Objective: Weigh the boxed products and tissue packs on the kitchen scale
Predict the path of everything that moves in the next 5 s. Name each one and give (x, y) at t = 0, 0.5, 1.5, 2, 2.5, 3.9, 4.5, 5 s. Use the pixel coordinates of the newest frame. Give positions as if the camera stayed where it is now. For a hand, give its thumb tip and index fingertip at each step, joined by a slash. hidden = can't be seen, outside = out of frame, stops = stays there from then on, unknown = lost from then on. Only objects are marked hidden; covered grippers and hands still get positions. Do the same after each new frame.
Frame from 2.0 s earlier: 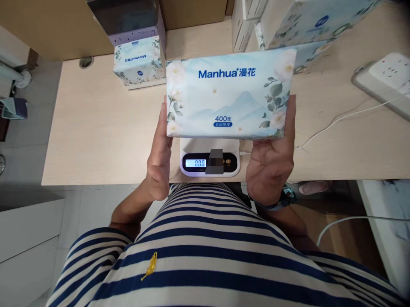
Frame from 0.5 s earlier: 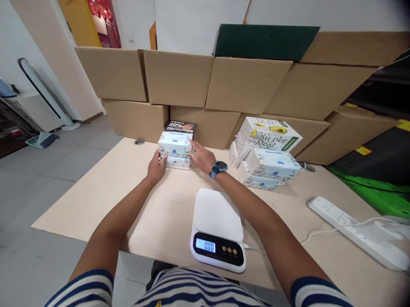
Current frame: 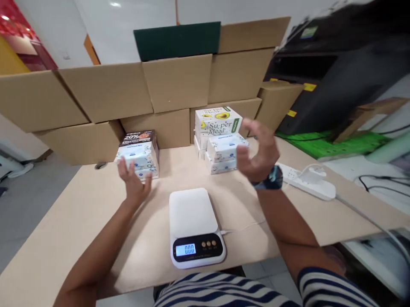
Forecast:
Manhua floral tissue pack: (227, 147) (222, 137) (202, 198) (202, 198) (202, 198) (202, 198) (199, 208) (153, 183)
left hand: (154, 175)/(133, 157) (216, 161)/(200, 137) (161, 208)/(168, 190) (156, 240)/(160, 189) (163, 237)/(166, 189) (177, 240)/(169, 188) (174, 236)/(163, 191) (144, 202)/(128, 180)
right hand: (234, 146)/(240, 119) (254, 126)/(233, 130) (239, 173)/(225, 167) (251, 205)/(233, 170) (235, 233)/(223, 176) (226, 240)/(219, 179) (218, 230)/(221, 179) (162, 203)/(160, 171)

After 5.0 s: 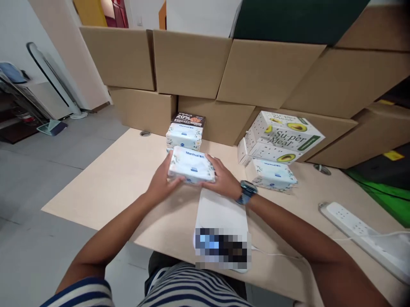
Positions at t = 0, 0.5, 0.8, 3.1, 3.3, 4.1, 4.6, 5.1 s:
Manhua floral tissue pack: (192, 165) (180, 166) (181, 158) stops
Manhua floral tissue pack: (272, 175) (272, 175) (272, 175) (233, 204) (230, 203) (237, 202) stops
left hand: (183, 179)/(172, 154) (169, 170)/(169, 159) (172, 169)/(167, 154) unknown
right hand: (196, 187)/(202, 156) (182, 176)/(189, 157) (208, 170)/(215, 150) (269, 202)/(264, 183) (263, 200)/(262, 184) (265, 217)/(258, 185) (257, 235)/(255, 187) (254, 262)/(279, 191)

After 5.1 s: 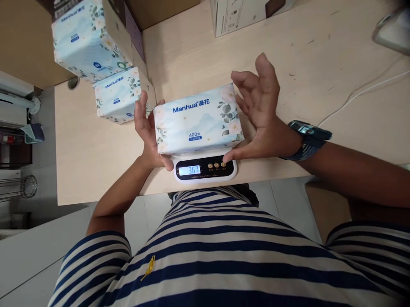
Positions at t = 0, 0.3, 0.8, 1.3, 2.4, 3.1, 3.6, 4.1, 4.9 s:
Manhua floral tissue pack: (197, 120) (197, 120) (197, 120) (197, 120) (197, 120) (202, 121) (196, 136) hidden (101, 94)
left hand: (167, 157)/(130, 108) (167, 150)/(129, 102) (176, 173)/(133, 107) (176, 163)/(136, 103) (187, 161)/(135, 100) (188, 153)/(155, 93) (173, 181)/(111, 125) unknown

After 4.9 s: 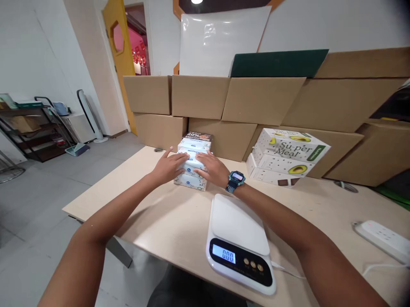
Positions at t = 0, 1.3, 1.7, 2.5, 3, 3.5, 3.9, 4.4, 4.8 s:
Super Meal avocado box: (292, 147) (300, 136) (277, 194) (260, 215) (255, 204) (246, 212) (254, 208) stops
right hand: (193, 169)/(192, 159) (348, 128)/(318, 125) (338, 289)/(318, 210) (276, 288)/(294, 213) (299, 202)/(282, 182) (305, 210)/(284, 191) (311, 200)/(282, 194) (292, 198)/(263, 203) (292, 197)/(265, 207)

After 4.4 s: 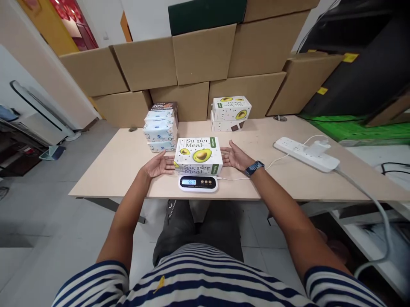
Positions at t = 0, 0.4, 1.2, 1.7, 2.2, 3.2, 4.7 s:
left hand: (166, 150)/(179, 157) (167, 150)/(180, 158) (161, 146)/(180, 156) (158, 145)/(180, 156) (156, 144)/(180, 155) (168, 153)/(179, 165) (181, 146)/(191, 162)
right hand: (230, 141)/(216, 150) (231, 140)/(218, 152) (231, 142)/(222, 154) (229, 144)/(220, 154) (230, 144)/(221, 153) (222, 157)/(219, 158) (220, 138)/(205, 157)

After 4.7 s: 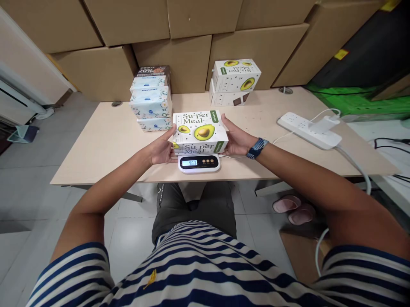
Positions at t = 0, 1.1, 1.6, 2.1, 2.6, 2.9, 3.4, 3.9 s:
Super Meal avocado box: (199, 131) (201, 126) (200, 128) (201, 129) (201, 129) (201, 129) (201, 129) (200, 122)
left hand: (177, 124)/(188, 143) (172, 120)/(188, 139) (174, 121)/(190, 141) (159, 118)/(172, 125) (137, 131)/(144, 122) (124, 127)/(130, 117) unknown
right hand: (222, 113)/(203, 136) (230, 105)/(206, 131) unknown

